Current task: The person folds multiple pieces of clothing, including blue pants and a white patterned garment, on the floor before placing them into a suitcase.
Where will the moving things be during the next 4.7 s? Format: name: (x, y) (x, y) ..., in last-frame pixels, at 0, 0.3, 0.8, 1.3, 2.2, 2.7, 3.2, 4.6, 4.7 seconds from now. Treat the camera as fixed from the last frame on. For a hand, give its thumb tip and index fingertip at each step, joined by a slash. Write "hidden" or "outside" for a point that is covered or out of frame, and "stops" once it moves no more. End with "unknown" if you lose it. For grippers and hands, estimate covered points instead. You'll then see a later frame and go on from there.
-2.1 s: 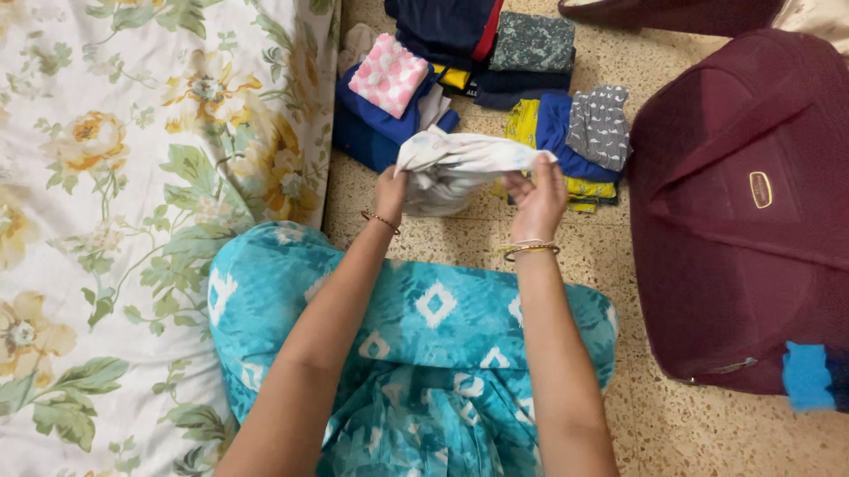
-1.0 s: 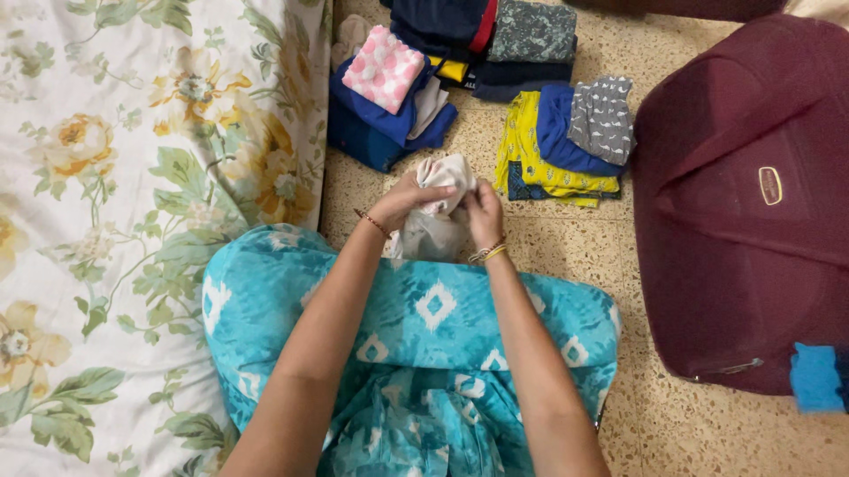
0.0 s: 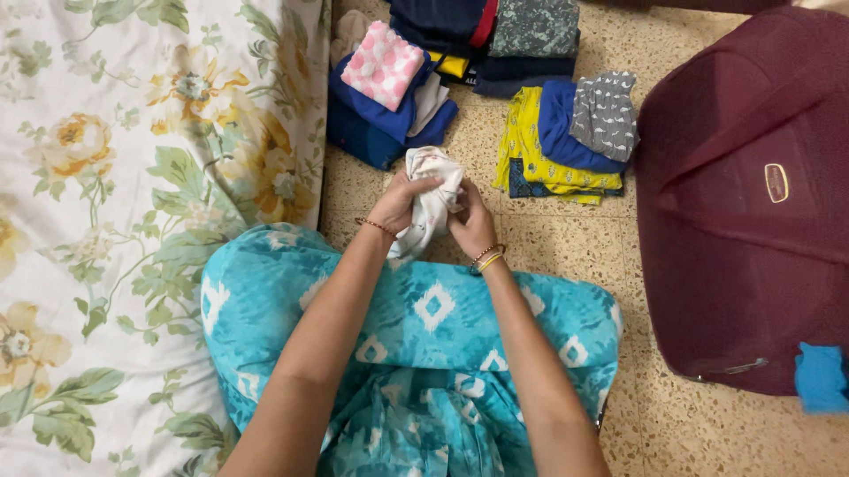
white patterned garment: (430, 199) (433, 198) (448, 203) (454, 215) (458, 220) (437, 204) (443, 206) (446, 225) (449, 227)
left hand: (439, 181)/(444, 162) (441, 198)/(444, 158) (448, 193)/(446, 171) (458, 199)/(464, 188) (462, 204)/(467, 187) (446, 187)/(444, 168) (451, 186)/(455, 167) (448, 190)/(459, 175) (450, 195)/(468, 182)
right hand: (451, 210)/(458, 181) (458, 206)/(454, 189) (488, 188)/(484, 195) (493, 181)/(496, 182) (508, 193)/(503, 194) (455, 216)/(460, 208) (471, 200)/(472, 201) (490, 196)/(492, 199) (488, 199)/(489, 202)

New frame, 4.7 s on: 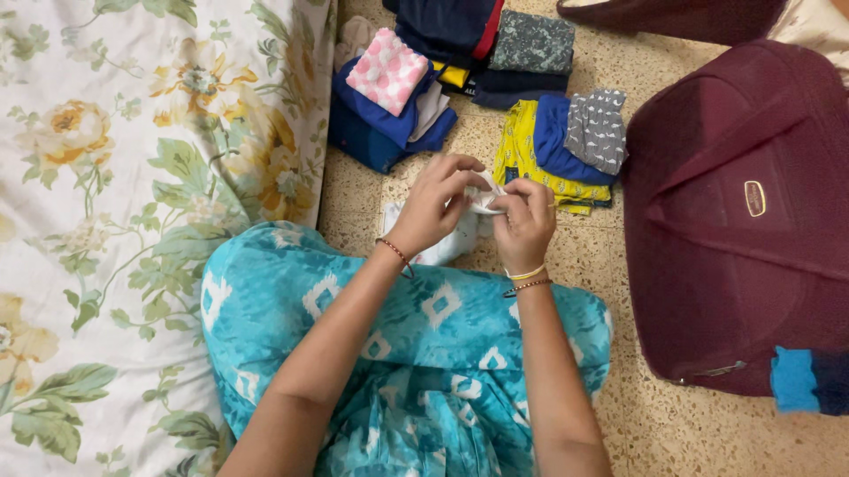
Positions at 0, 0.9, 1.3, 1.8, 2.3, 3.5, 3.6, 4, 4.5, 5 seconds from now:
white patterned garment: (458, 228) (453, 217) (439, 201) (457, 233) (450, 226) (434, 204) (435, 201) (467, 217) (468, 244) (445, 212)
left hand: (461, 197)/(480, 185) (466, 186)/(469, 182) (432, 159)/(430, 154) (473, 206)/(461, 199) (454, 179)/(449, 185) (417, 154)/(403, 158) (413, 152)/(398, 155) (455, 184)/(444, 150) (476, 213)/(468, 213) (428, 174)/(443, 176)
right hand: (495, 203)/(497, 206) (490, 201)/(502, 188) (498, 192)/(501, 190) (488, 184)/(489, 183) (469, 201)/(476, 197) (486, 210)/(501, 206) (502, 204)/(519, 201) (511, 192)/(519, 186) (477, 201)/(487, 187) (488, 217)/(487, 217)

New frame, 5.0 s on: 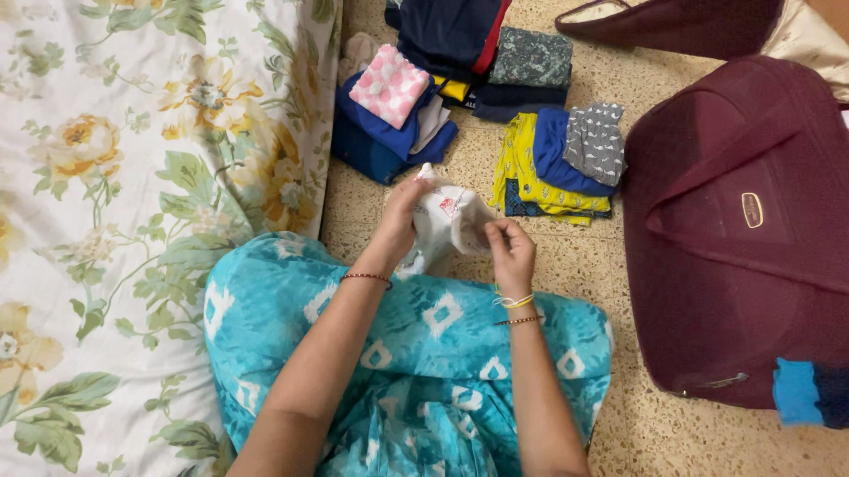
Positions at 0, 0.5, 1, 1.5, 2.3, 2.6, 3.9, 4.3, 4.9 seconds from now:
white patterned garment: (444, 221) (448, 218) (449, 225) (448, 215) (481, 231) (482, 234) (475, 234) (467, 235) (473, 225)
left hand: (428, 184)/(443, 186) (440, 187)/(450, 187) (444, 188)/(454, 192) (426, 175)/(427, 178) (457, 230)/(463, 207) (443, 225)/(447, 211) (435, 216)/(436, 199) (425, 211)/(419, 205) (439, 187)/(435, 186)
right hand: (487, 227)/(486, 227) (452, 237)/(449, 218) (460, 228)/(456, 212) (509, 219)/(518, 215) (558, 218)/(573, 199) (555, 216)/(569, 201) (538, 212)/(544, 206) (527, 215)/(536, 215) (536, 218)/(548, 213)

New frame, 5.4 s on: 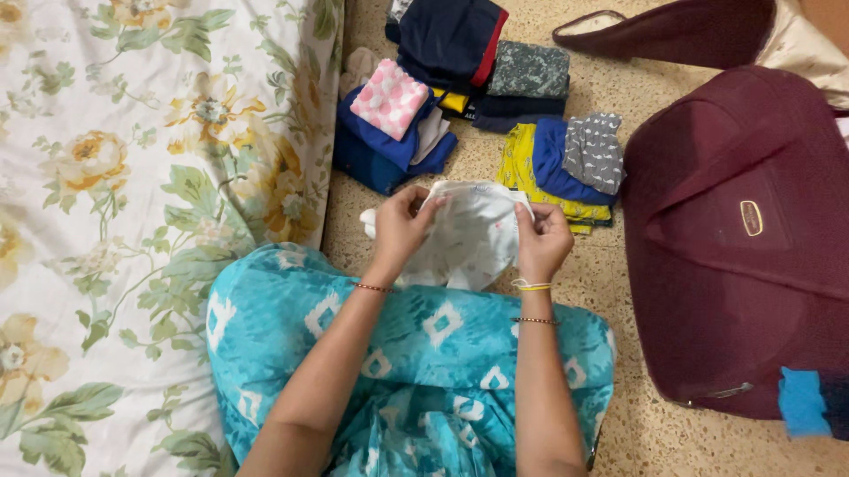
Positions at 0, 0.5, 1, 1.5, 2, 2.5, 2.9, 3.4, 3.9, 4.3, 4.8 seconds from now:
white patterned garment: (464, 233) (458, 232) (447, 247) (429, 217) (415, 217) (423, 224) (413, 224) stops
left hand: (439, 201)/(430, 208) (460, 217)/(457, 211) (464, 213)/(451, 194) (416, 173)/(416, 173) (394, 165)/(398, 168) (420, 170)/(415, 167) (405, 187)/(407, 169) (395, 176)/(406, 159) (407, 172)/(407, 157) stops
right hand: (517, 205)/(525, 208) (472, 213)/(474, 204) (473, 214)/(471, 203) (459, 242)/(463, 237) (430, 263)/(430, 233) (485, 233)/(482, 220) (448, 247)/(456, 217) (453, 239)/(454, 236) (434, 248)/(421, 251) (437, 244)/(430, 238) (438, 251)/(442, 242)

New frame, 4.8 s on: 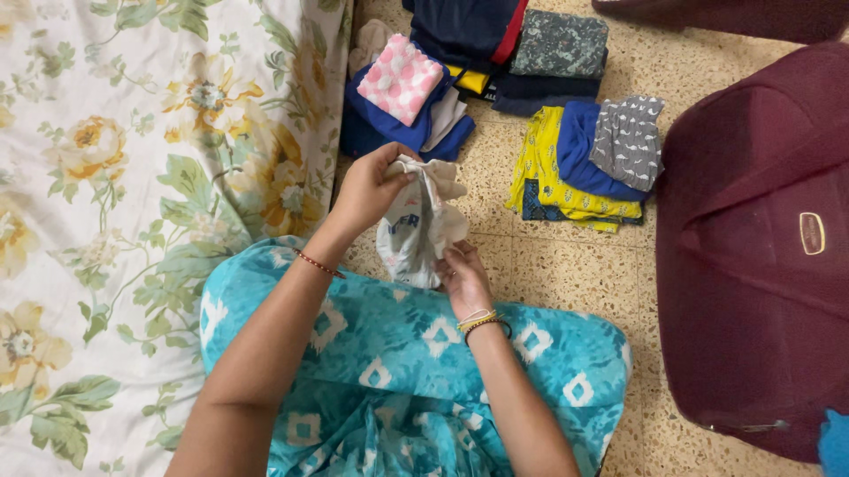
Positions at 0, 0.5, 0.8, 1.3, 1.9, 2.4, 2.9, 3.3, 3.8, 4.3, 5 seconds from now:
white patterned garment: (419, 223) (419, 223) (416, 216) (420, 210) (424, 215) (429, 232) (429, 231) (446, 226) (439, 217) stops
left hand: (415, 176)/(416, 161) (379, 167)/(399, 159) (377, 156)/(394, 147) (386, 155)/(390, 138) (400, 166)/(406, 150) (417, 197)/(432, 185) (415, 199)/(433, 186) (412, 190)/(424, 178) (418, 179)/(422, 167) (411, 167)/(412, 161) (417, 170)/(423, 166)
right hand: (450, 253)/(456, 242) (475, 248)/(480, 231) (459, 257)/(458, 231) (455, 262)/(462, 229) (479, 244)/(487, 227) (484, 236)/(473, 223) (481, 238)/(481, 235) (539, 233)/(538, 224) (485, 246)/(518, 206) (481, 247)/(512, 207) (434, 264)/(457, 233)

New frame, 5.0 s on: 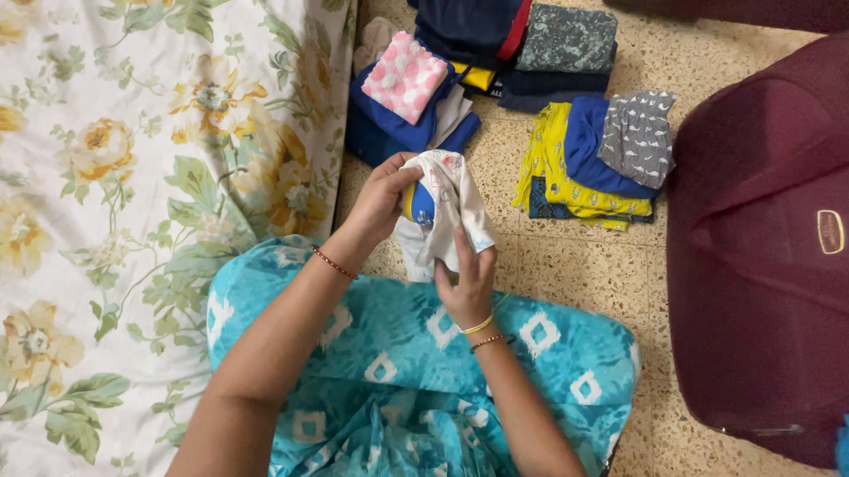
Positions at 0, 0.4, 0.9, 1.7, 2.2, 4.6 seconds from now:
white patterned garment: (442, 212) (444, 216) (457, 224) (493, 237) (502, 278) (423, 198)
left hand: (419, 167)/(425, 162) (420, 167)/(427, 163) (411, 177)/(409, 163) (447, 194)/(438, 170) (412, 220)/(424, 212) (406, 181)/(423, 164)
right hand: (438, 262)/(460, 231) (458, 257)/(480, 231) (536, 242)/(540, 228) (598, 244)/(608, 208) (615, 292)/(619, 280) outside

